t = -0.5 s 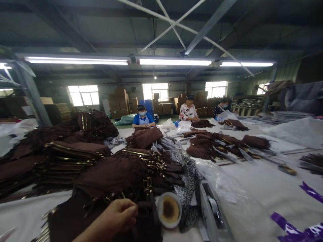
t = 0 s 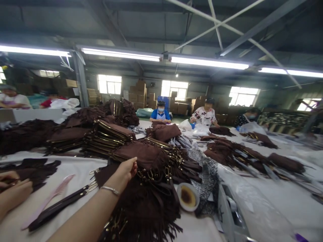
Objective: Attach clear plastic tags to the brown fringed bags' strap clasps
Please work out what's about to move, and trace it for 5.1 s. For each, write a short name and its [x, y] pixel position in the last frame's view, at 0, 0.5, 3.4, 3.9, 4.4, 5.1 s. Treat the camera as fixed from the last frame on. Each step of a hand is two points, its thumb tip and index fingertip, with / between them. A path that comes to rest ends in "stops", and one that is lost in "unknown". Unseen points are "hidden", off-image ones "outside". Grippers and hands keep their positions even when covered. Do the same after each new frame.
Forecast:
brown fringed bag with wrist strap: [143, 155] [151, 156] hidden [141, 172] stops
clear plastic sleeve: hidden hidden [218, 198] outside outside outside
left hand: [136, 158]/[136, 161] [142, 151]/[142, 145] unknown

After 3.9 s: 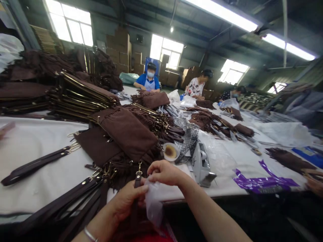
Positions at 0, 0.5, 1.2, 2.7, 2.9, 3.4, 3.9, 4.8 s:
clear plastic sleeve: [153, 204] [155, 201] [164, 195] [162, 215] [164, 207] [155, 192] [151, 181] [149, 199]
left hand: [148, 188]/[148, 189] [148, 180]/[145, 183] [147, 212]/[148, 214] [145, 169]/[145, 169] [147, 171]/[145, 172] [144, 163]/[145, 169] unknown
right hand: [150, 180]/[147, 177] [155, 176]/[153, 186] [159, 183]/[162, 187] [155, 193]/[156, 198] [154, 179]/[154, 184] [147, 171]/[148, 174] [149, 169]/[152, 172] [140, 163]/[142, 168]

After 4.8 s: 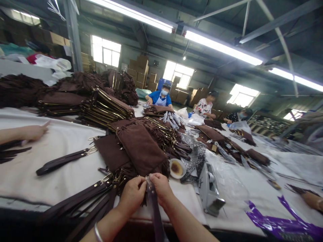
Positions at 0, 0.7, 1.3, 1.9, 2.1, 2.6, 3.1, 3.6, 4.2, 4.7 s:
clear plastic sleeve: [155, 212] [160, 217] [157, 215] [153, 214] [152, 219] [141, 208] [131, 223] [122, 231] [124, 233] [123, 229]
left hand: [148, 182]/[148, 187] [144, 182]/[147, 186] [144, 177]/[146, 173] [145, 187]/[143, 192] [156, 198]/[152, 204] [141, 222]/[138, 228] [151, 190]/[147, 198] [138, 197]/[138, 207] [139, 200]/[140, 208] [136, 199]/[138, 209]
right hand: [150, 173]/[150, 179] [151, 179]/[152, 180] [154, 187]/[152, 196] [147, 180]/[149, 185] [147, 176]/[147, 180] [150, 172]/[152, 173] [146, 179]/[146, 185] [141, 182]/[147, 182] [142, 183]/[143, 191] [145, 186]/[147, 191]

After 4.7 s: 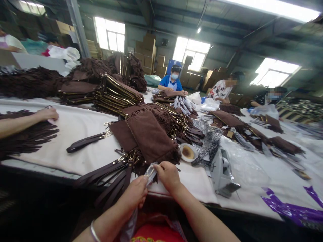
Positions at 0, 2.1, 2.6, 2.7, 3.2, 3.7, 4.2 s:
clear plastic sleeve: [139, 198] hidden hidden hidden [149, 170] [147, 177] [149, 177]
piece of clear tape: hidden [235, 181] [240, 183] [237, 186] [197, 200] [146, 176] [148, 177]
right hand: [157, 166]/[158, 170] [244, 174]/[239, 176] [243, 182]/[241, 185] [241, 187]/[238, 191] [201, 201]/[202, 209] [148, 177]/[148, 183] [149, 177]/[150, 183]

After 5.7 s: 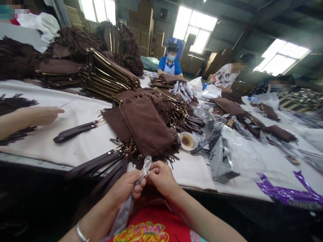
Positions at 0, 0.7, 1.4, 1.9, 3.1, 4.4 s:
brown fringed bag with wrist strap: [146, 126] [144, 126] [143, 128] [143, 128] [144, 132] [152, 123]
clear plastic sleeve: [131, 195] [141, 171] [132, 176] [135, 176] [141, 175] [167, 180]
left hand: [145, 172]/[144, 178] [138, 176]/[139, 184] [131, 186]/[138, 183] [135, 181]/[137, 186] [140, 175]/[136, 185] [161, 157]/[155, 163]
right hand: [149, 174]/[150, 169] [151, 164]/[146, 160] [137, 174]/[131, 180] [141, 170]/[136, 174] [145, 185]/[140, 177] [166, 155]/[167, 159]

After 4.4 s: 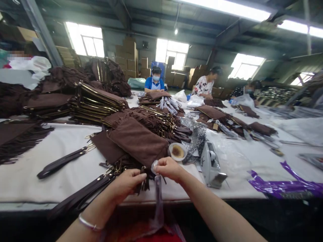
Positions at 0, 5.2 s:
brown fringed bag with wrist strap: [138, 141] [146, 143]
clear plastic sleeve: [158, 196] [166, 175]
right hand: [154, 170]/[156, 174] [236, 163]/[232, 165]

